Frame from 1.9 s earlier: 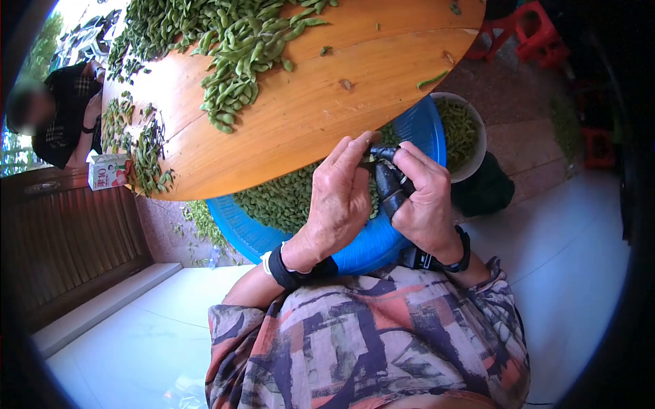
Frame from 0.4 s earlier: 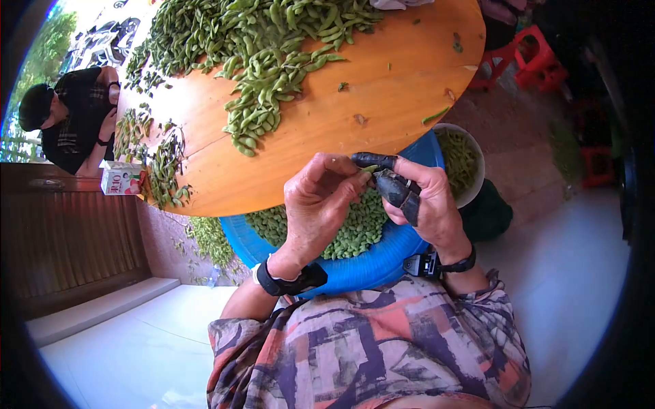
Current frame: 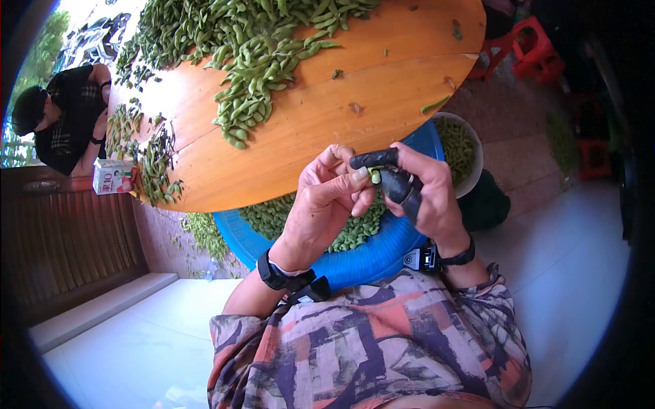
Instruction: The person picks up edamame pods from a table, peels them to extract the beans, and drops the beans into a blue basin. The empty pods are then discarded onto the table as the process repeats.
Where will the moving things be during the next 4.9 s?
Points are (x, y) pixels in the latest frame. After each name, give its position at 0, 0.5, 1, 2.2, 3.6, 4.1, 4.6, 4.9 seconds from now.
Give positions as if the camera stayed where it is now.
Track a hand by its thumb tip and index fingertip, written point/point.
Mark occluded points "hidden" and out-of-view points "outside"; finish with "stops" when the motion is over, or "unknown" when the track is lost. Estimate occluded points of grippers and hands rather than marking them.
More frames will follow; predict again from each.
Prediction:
green edamame pod: hidden hidden (233, 134) (327, 137) (343, 151) (333, 162) (377, 172) (368, 177)
left hand: (360, 173)/(352, 163) (358, 204)/(363, 191) (224, 143)/(226, 129) (323, 150)/(317, 149) (341, 157)/(349, 138) (336, 168)/(348, 158) (351, 172)/(349, 173) (360, 173)/(353, 173)
right hand: (391, 183)/(376, 181) (393, 200)/(380, 168) (493, 145)/(488, 127) (344, 150)/(336, 149) (368, 171)/(363, 155) (374, 176)/(354, 143) (384, 179)/(372, 171) (388, 182)/(383, 191)

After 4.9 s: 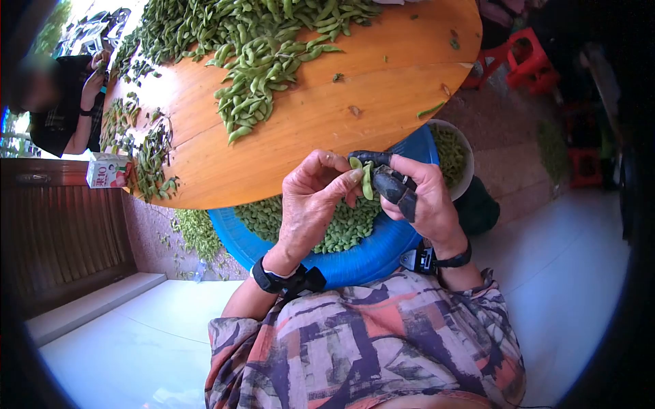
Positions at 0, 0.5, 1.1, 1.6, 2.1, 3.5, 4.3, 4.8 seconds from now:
green edamame pod: (365, 177) (365, 178) (372, 181) (374, 189) (353, 175) (365, 179) (368, 173) (367, 171)
left hand: (358, 173)/(352, 173) (352, 171)/(343, 177) (361, 182)/(357, 181) (370, 190)/(368, 193) (360, 180)/(368, 187) (359, 196)/(355, 186) (371, 194)/(372, 191) (369, 193)/(367, 189)
right hand: (384, 182)/(379, 190) (395, 169)/(381, 188) (390, 182)/(380, 184) (387, 192)/(381, 183) (383, 192)/(381, 186) (407, 179)/(405, 164) (393, 199)/(392, 200) (390, 205)/(383, 196)

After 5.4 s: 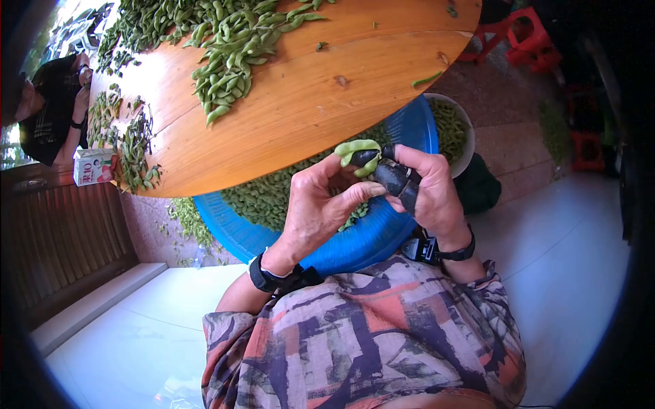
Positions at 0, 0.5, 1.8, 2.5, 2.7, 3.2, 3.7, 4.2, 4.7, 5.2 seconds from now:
green edamame pod: (361, 152) (360, 149) (398, 140) hidden hidden hidden hidden hidden hidden hidden
green edamame pod: (217, 113) (217, 113) (217, 113) (237, 111) (318, 140) (340, 141) (350, 150) (345, 147) (449, 117) hidden
left hand: (375, 181)/(371, 167) (356, 170)/(355, 165) (364, 211)/(379, 200) (224, 123)/(219, 114) (306, 154)/(302, 150) (331, 158)/(314, 152) (365, 163)/(354, 142) (338, 151)/(357, 135) (349, 232)/(364, 218) (211, 89)/(214, 77)
right hand: (383, 176)/(378, 178) (386, 179)/(384, 170) (427, 153)/(413, 165) (409, 139)/(391, 115) (345, 156)/(331, 165) (361, 144)/(341, 153) (375, 170)/(363, 152) (375, 171)/(364, 154) (484, 124)/(456, 132) (464, 135)/(452, 108)

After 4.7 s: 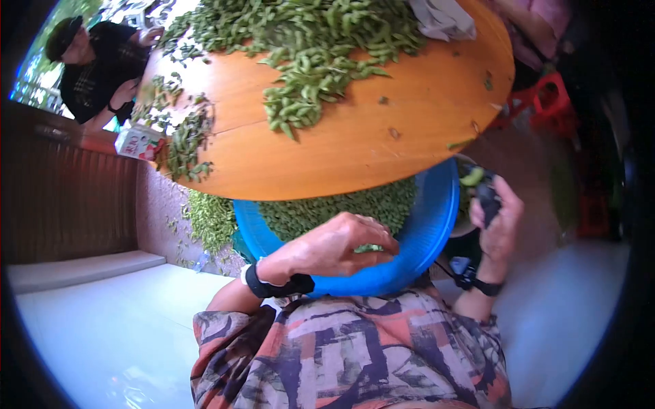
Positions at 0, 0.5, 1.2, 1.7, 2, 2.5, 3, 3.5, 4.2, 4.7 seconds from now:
green edamame pod: hidden hidden (393, 178) (406, 191) (402, 188) (396, 190) (471, 186) hidden hidden hidden
green edamame pod: hidden hidden hidden hidden hidden hidden hidden (329, 120) (406, 182) (403, 202)
left hand: (383, 255)/(396, 246) (287, 111)/(291, 102) (385, 184)/(384, 186) (392, 191)/(399, 198) (401, 199)/(392, 200) (395, 190)/(403, 202) (368, 230)/(385, 225) (314, 129)/(320, 116) (394, 189)/(387, 176) (400, 213)/(399, 192)
right hand: (497, 185)/(475, 190) (481, 192)/(475, 170) (412, 189)/(399, 190) (428, 195)/(407, 195) (413, 205)/(410, 197) (415, 206)/(415, 196) (493, 194)/(482, 193) (461, 195)/(455, 179) (421, 195)/(410, 201) (416, 216)/(412, 211)

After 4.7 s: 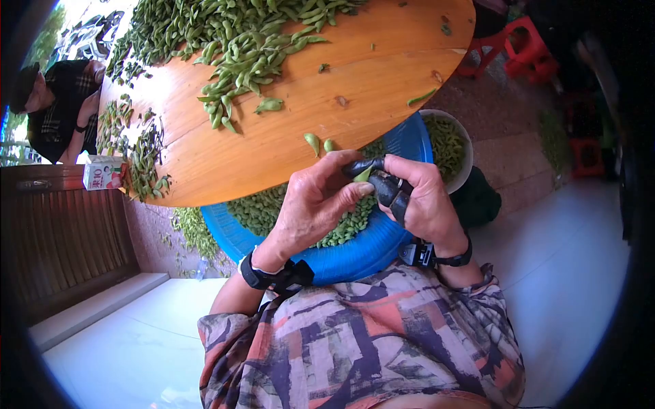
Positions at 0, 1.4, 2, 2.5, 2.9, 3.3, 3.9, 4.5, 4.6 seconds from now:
green edamame pod: (363, 175) (360, 169) (355, 198) (404, 180) hidden hidden hidden hidden hidden
green edamame pod: (330, 146) (330, 146) (330, 146) (330, 146) (349, 160) (368, 175) (366, 178) (360, 175) (357, 178)
left hand: (362, 189)/(359, 164) (353, 177)/(351, 182) (346, 205)/(342, 204) (335, 182)/(351, 166) (333, 165)/(340, 154) (360, 181)/(360, 181) (373, 180)/(369, 187) (358, 173)/(371, 168) (358, 177)/(372, 167)
right hand: (380, 189)/(375, 184) (379, 185)/(365, 185) (401, 198)/(393, 183) (429, 192)/(410, 173) (443, 172)/(441, 160) (390, 187)/(376, 178) (387, 186)/(380, 175) stops

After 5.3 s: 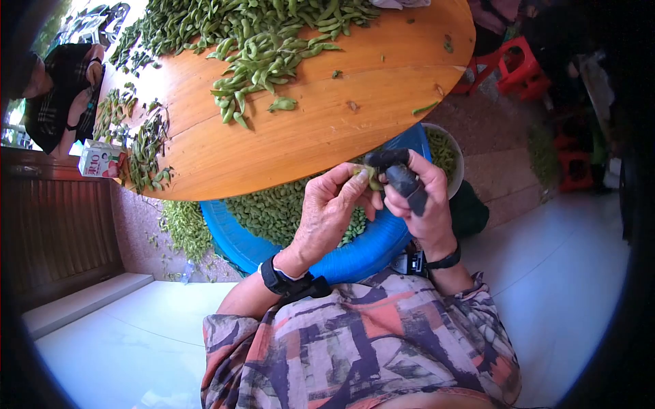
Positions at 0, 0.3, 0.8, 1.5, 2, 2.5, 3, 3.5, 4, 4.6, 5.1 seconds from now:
green edamame pod: (367, 175) (368, 170) (378, 184) (381, 188) (391, 177) (375, 186) (409, 162) hidden hidden hidden hidden
small green edamame pod piece: hidden hidden hidden hidden hidden hidden hidden hidden (397, 192) (366, 187) (355, 176)
left hand: (366, 171)/(380, 182) (367, 176)/(373, 179) (361, 169)/(373, 184) (364, 172)/(375, 173) (369, 176)/(375, 176) (362, 176)/(369, 179) (365, 172)/(381, 183) (363, 204)/(369, 198) (390, 201)/(388, 206) (358, 187)/(356, 198) (352, 186)/(348, 192)
right hand: (395, 175)/(380, 162) (388, 178)/(380, 161) (405, 171)/(381, 157) (392, 197)/(385, 170) (390, 188)/(385, 161) (383, 198)/(373, 176) (456, 178)/(415, 169) (471, 179)/(472, 162) (414, 200)/(405, 187) (393, 175)/(368, 188) (374, 178)/(359, 179)

